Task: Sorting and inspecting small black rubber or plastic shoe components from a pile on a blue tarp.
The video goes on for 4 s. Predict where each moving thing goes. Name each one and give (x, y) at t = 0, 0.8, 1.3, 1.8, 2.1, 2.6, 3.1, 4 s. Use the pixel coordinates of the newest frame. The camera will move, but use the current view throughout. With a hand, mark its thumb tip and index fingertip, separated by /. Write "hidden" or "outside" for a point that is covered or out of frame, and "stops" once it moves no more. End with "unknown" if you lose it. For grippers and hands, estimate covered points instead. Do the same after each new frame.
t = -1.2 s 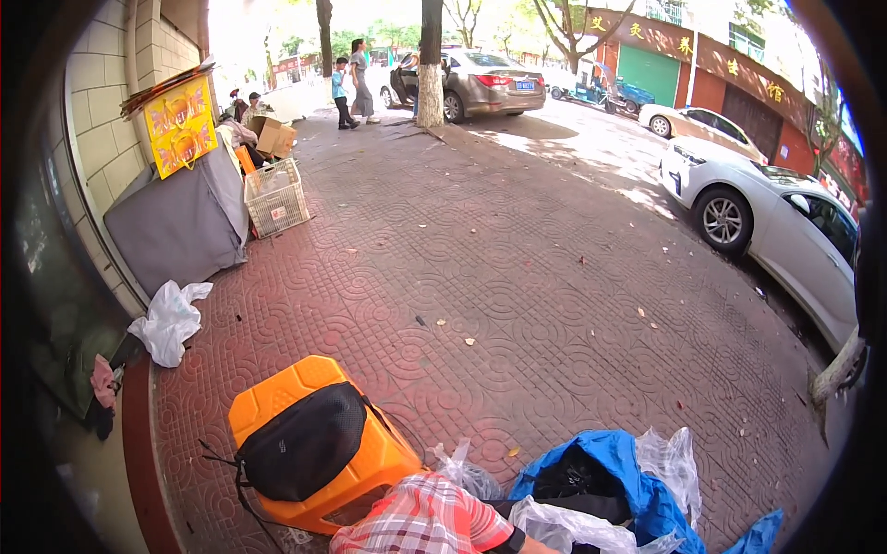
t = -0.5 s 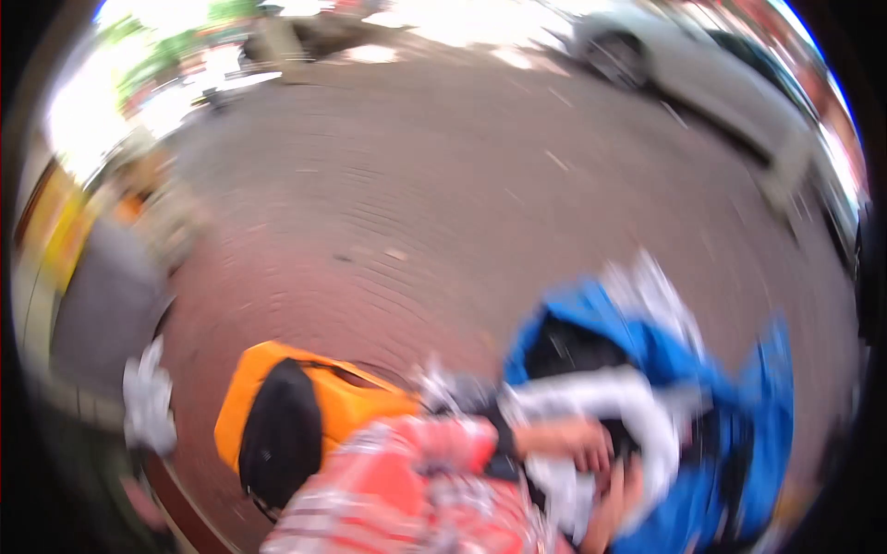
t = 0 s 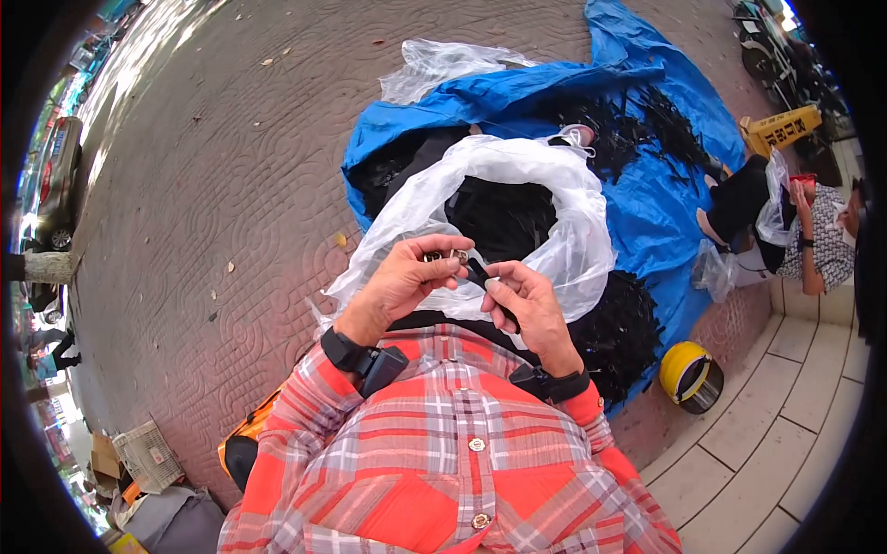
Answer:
small black strap piece: (481, 277) hidden hidden hidden hidden hidden hidden (438, 227)
left hand: (452, 255)/(464, 241) (439, 238)/(442, 223) (446, 252)/(448, 238) (452, 249)/(453, 237) (458, 250)/(457, 237) (457, 239)/(458, 227) (461, 243)/(461, 233) (442, 219)/(446, 211)
right hand: (489, 285)/(481, 276) (460, 261)/(459, 258) (457, 267)/(467, 281) (449, 266)/(461, 281) (457, 260)/(462, 274) (426, 237)/(448, 227) (448, 223)/(458, 220) (449, 200)/(449, 207)

